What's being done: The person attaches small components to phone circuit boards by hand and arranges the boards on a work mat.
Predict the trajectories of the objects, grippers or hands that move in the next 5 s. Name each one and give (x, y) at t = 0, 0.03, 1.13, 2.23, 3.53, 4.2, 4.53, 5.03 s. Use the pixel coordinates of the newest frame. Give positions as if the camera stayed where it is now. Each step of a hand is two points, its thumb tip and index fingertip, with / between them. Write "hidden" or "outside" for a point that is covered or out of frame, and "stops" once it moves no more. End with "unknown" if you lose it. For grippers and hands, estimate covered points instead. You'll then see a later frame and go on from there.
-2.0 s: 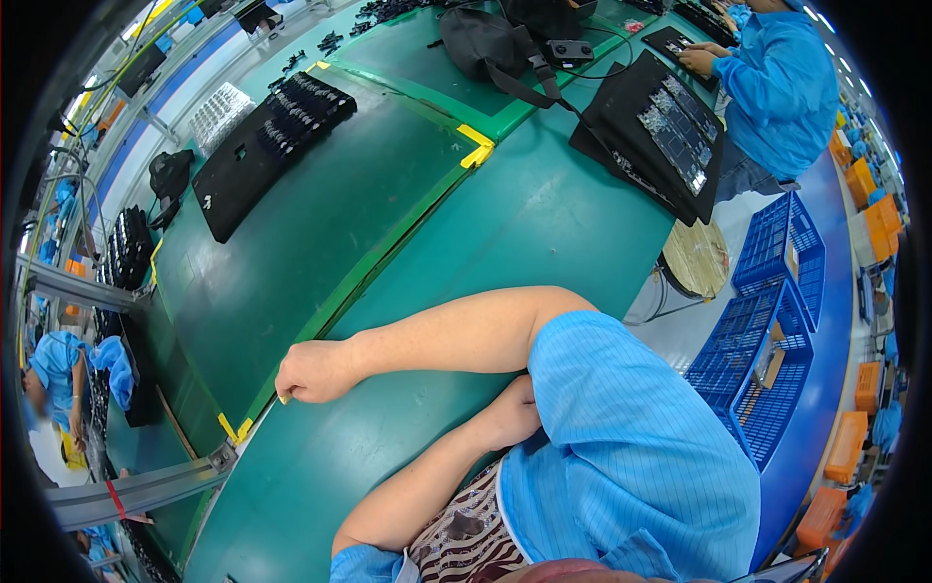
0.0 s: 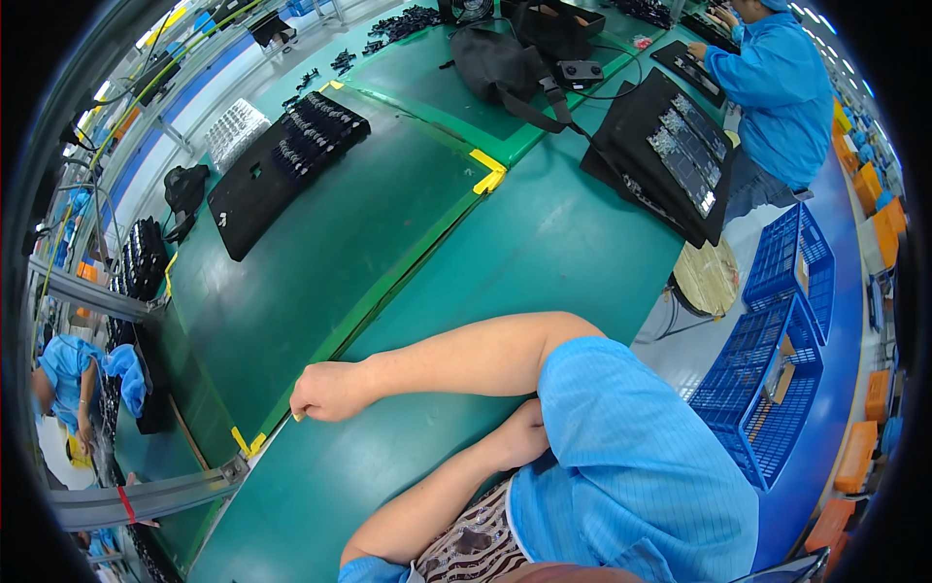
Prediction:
left hand: (571, 423)/(585, 414) (571, 423)/(585, 414) (577, 422)/(593, 412) (579, 428)/(590, 413) (578, 434)/(589, 413) (563, 463)/(576, 444) (527, 538)/(546, 504) outside
right hand: (313, 411)/(306, 419) (313, 411)/(306, 419) (376, 80)/(404, 14) (308, 368)/(290, 329) (305, 370)/(290, 330) (294, 358)/(293, 326) stops

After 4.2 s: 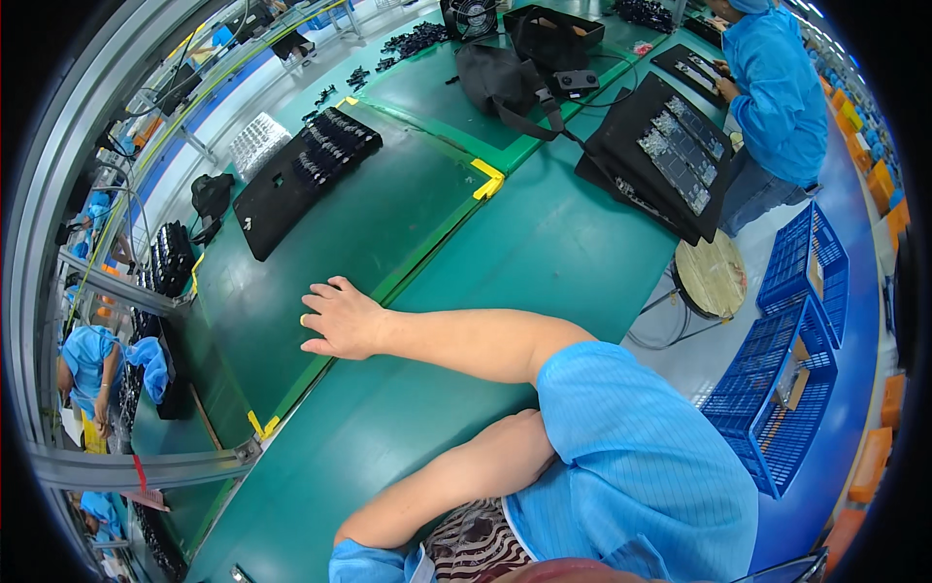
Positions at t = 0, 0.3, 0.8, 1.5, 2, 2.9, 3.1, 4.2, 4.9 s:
left hand: (556, 452)/(570, 435) (498, 503)/(517, 471) outside/(343, 577) outside/(356, 545) (323, 562)/(343, 528) (293, 579)/(325, 547) (285, 581)/(320, 551) (420, 559)/(455, 525) (427, 564)/(456, 533)

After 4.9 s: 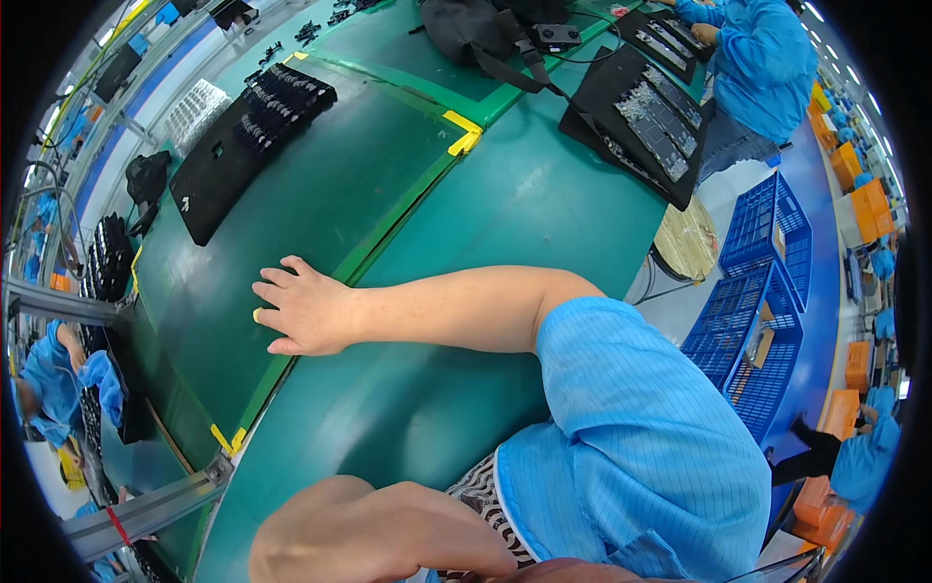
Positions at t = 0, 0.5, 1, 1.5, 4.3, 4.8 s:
left hand: outside outside/(494, 576) (464, 498)/(463, 464) (441, 566)/(438, 530) unknown
right hand: (276, 348)/(264, 314) (276, 349)/(264, 314) (282, 353)/(262, 324) (293, 324)/(272, 297) (301, 297)/(278, 275) (285, 348)/(263, 324)

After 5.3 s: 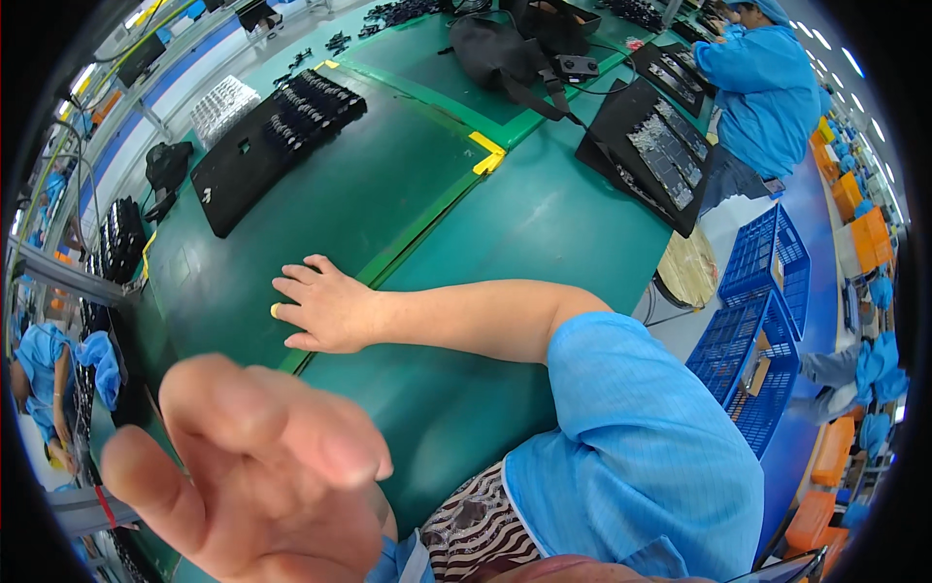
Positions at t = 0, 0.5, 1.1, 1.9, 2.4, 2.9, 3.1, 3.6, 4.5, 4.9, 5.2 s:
black phone circuit board: (661, 166) (661, 166) (661, 166) (661, 166) (661, 166) (661, 166) (661, 166) (650, 159) (411, 386) (404, 403) (404, 408)
left hand: (258, 560)/(106, 362) (298, 455)/(132, 194) outside outside (592, 571)/(582, 466) (576, 355)/(598, 339) (563, 336)/(579, 309) (548, 318)/(564, 299) (364, 366)/(364, 347) (363, 373)/(364, 358) (366, 378)/(367, 364)
right hand: (298, 341)/(281, 309) (302, 337)/(288, 302) (297, 338)/(283, 304) (294, 341)/(281, 307) (292, 338)/(282, 305) (355, 293)/(335, 273) (575, 175)/(585, 148) (649, 188)/(677, 166) (457, 371)/(435, 321) (369, 309)/(356, 322) (382, 316)/(370, 324)

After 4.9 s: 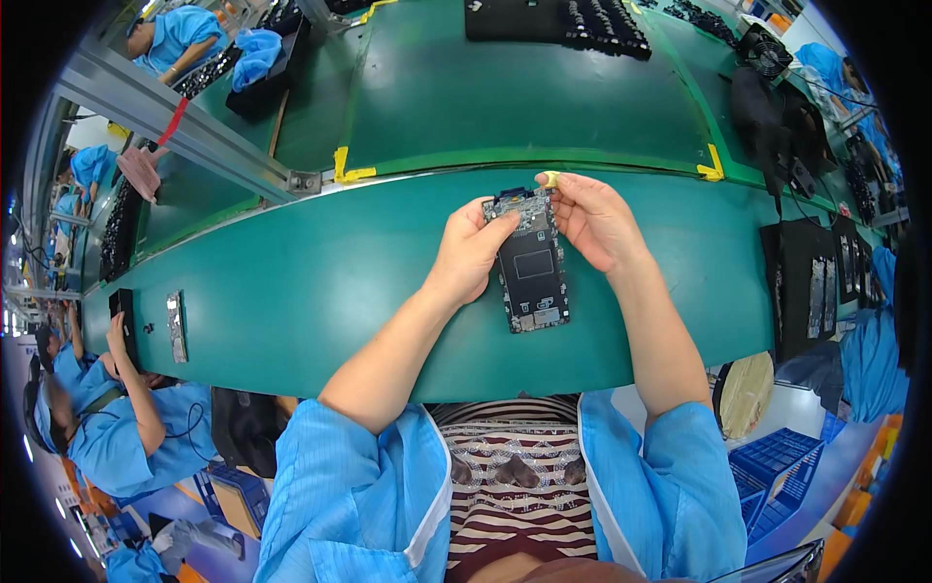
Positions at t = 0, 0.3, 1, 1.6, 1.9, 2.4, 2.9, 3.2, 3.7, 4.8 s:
black phone circuit board: (529, 261) (527, 263) (530, 268) (531, 269) (531, 270) (532, 273) (537, 278) (537, 277) stops
left hand: (515, 213)/(523, 206) (515, 217)/(524, 211) (523, 220)/(531, 214) (528, 229)/(533, 224) (530, 230)/(534, 226) (533, 234)/(534, 226) (538, 242)/(537, 238) (538, 235)/(539, 231) (529, 225)/(532, 220) (533, 232)/(537, 228)
right hand: (564, 175)/(542, 176) (567, 189)/(551, 186) (572, 193)/(557, 191) (566, 200)/(559, 196) (566, 199)/(560, 197) (565, 201)/(560, 195) (560, 204)/(551, 186) (564, 206)/(553, 192) (579, 192)/(556, 183) (572, 210)/(561, 194)

